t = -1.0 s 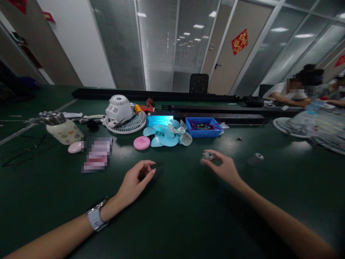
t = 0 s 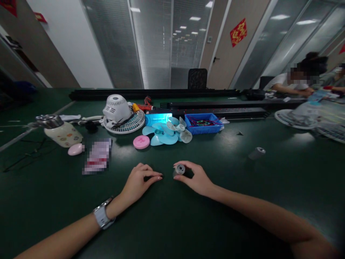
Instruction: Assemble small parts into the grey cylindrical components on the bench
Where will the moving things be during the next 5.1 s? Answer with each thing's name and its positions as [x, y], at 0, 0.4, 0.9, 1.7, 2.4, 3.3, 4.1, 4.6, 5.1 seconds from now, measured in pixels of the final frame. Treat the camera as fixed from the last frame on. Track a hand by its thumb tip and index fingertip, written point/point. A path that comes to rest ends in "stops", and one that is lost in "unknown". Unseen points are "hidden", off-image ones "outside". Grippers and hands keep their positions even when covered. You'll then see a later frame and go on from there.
grey metal cylinder: [180, 170] [231, 142] [230, 144] [230, 144] [230, 144] [178, 170] [169, 176] [228, 141] [229, 143]
small dark ring part: [162, 176] [159, 176] [159, 176] [160, 176] hidden [178, 169] [161, 172] [159, 177] [159, 177]
left hand: [160, 177]/[162, 175] [152, 165]/[155, 164] [150, 163]/[152, 163] [151, 164]/[153, 165] [152, 165]/[154, 165] [163, 178]/[167, 165] [160, 172]/[162, 172] [152, 163]/[154, 159] [149, 162]/[151, 159]
right hand: [176, 176]/[176, 164] [225, 140]/[228, 139] [175, 173]/[173, 160] [162, 176]/[162, 171] [233, 136]/[233, 137] [175, 179]/[173, 167] [164, 188]/[163, 173] [221, 141]/[224, 139] [185, 167]/[184, 154]

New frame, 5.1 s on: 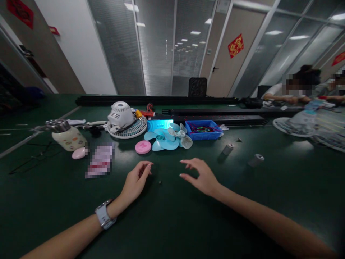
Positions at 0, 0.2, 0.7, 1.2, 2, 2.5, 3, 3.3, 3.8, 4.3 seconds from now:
grey metal cylinder: [228, 149] [228, 149] [228, 149] [228, 149] [216, 152] [167, 183] [196, 160] [230, 148] stops
small dark ring part: [160, 182] [160, 182] hidden hidden hidden hidden [161, 182] [158, 181] [158, 181] [191, 152]
left hand: [151, 167]/[153, 165] [151, 167]/[153, 166] [152, 168]/[154, 167] [152, 168]/[154, 168] [157, 173]/[158, 167] [167, 180]/[170, 178] [160, 183]/[161, 178] [155, 172]/[158, 168] [149, 167]/[151, 166] [150, 168]/[152, 168]
right hand: [185, 173]/[185, 160] [160, 189]/[158, 176] [220, 145]/[218, 144] [232, 143]/[230, 143] [210, 154]/[212, 149] [162, 194]/[162, 185] [193, 164]/[193, 156] [224, 146]/[227, 146] [174, 181]/[170, 167] [193, 154]/[191, 152]

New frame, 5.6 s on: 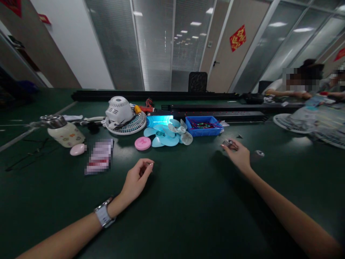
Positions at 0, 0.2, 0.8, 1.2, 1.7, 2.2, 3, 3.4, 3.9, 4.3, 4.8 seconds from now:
grey metal cylinder: [227, 145] [191, 163] [170, 178] [192, 158] [234, 144] [232, 145] [232, 145] [234, 144] [175, 176] [172, 176] [205, 152]
small dark ring part: hidden hidden [167, 170] [161, 174] [159, 175] [155, 175] hidden hidden [174, 174] [168, 174] [162, 174]
left hand: [153, 165]/[154, 163] [163, 175]/[164, 165] [164, 171]/[166, 167] [159, 177]/[161, 173] [154, 167]/[156, 167] [149, 162]/[151, 164] [150, 163]/[152, 164] [150, 163]/[152, 165] [165, 176]/[169, 167] [170, 172]/[172, 169] [161, 176]/[162, 170]
right hand: [220, 146]/[225, 139] [190, 169]/[190, 156] [167, 190]/[164, 174] [190, 163]/[190, 152] [229, 144]/[237, 138] [155, 180]/[154, 173] [237, 139]/[234, 138] [230, 143]/[235, 137] [173, 185]/[172, 155] [169, 187]/[169, 159] [203, 155]/[208, 139]

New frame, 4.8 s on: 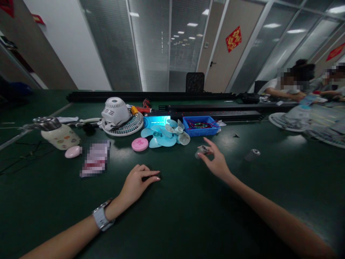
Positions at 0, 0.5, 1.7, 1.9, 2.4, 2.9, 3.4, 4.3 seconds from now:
grey metal cylinder: [202, 152] [230, 145] [227, 147] [227, 147] [227, 147] [228, 145] [171, 178] [198, 153]
small dark ring part: [159, 176] [158, 176] hidden hidden hidden hidden [173, 177] [157, 176]
left hand: [158, 177]/[159, 171] [146, 162]/[150, 164] [146, 163]/[149, 165] [146, 163]/[149, 166] [147, 163]/[150, 166] [147, 164]/[150, 166] [166, 182]/[169, 172] [155, 177]/[157, 170]
right hand: [200, 155]/[205, 139] [224, 145]/[235, 134] [232, 139]/[231, 139] [232, 139]/[231, 140] [231, 141]/[230, 141] [226, 143]/[228, 141] [168, 189]/[166, 177] [195, 156]/[195, 149]

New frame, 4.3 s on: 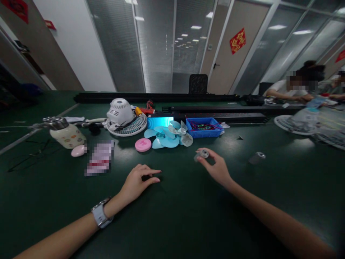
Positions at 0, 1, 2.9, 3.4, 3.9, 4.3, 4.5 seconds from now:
grey metal cylinder: [202, 155] [232, 147] [234, 149] [178, 185] [171, 194] [182, 182] [217, 154]
small dark ring part: [160, 177] [155, 180] hidden [177, 181] [172, 183] [166, 185] [165, 189]
left hand: [158, 177]/[160, 170] [150, 166]/[153, 166] unknown
right hand: [199, 158]/[199, 150] [155, 186]/[154, 178] [230, 148]/[236, 142] [176, 193]/[175, 179] [169, 201]/[167, 185] [180, 188]/[180, 173] [210, 157]/[214, 149]

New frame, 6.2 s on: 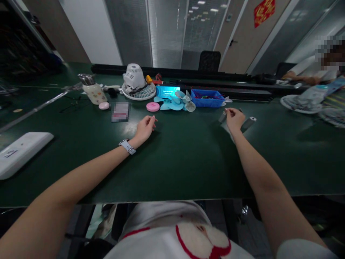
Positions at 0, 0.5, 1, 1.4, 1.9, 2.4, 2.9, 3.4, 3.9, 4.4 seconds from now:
grey metal cylinder: [223, 117] [225, 116] [173, 134] [173, 134] [225, 117] stops
small dark ring part: hidden hidden hidden [165, 124] [162, 134] [162, 134] hidden hidden hidden hidden
left hand: [155, 116]/[156, 122] [156, 118]/[157, 122] [173, 132]/[175, 129] [163, 126]/[164, 123] [155, 121]/[155, 119] [153, 121]/[150, 119] [154, 122]/[151, 120] stops
right hand: [227, 109]/[226, 109] [221, 113]/[226, 111] [167, 140]/[168, 133] [167, 142]/[167, 132] [218, 114]/[222, 114] [165, 135]/[167, 127] [214, 112]/[213, 111] [227, 111]/[224, 111] [229, 111]/[226, 112] [224, 114]/[224, 112]

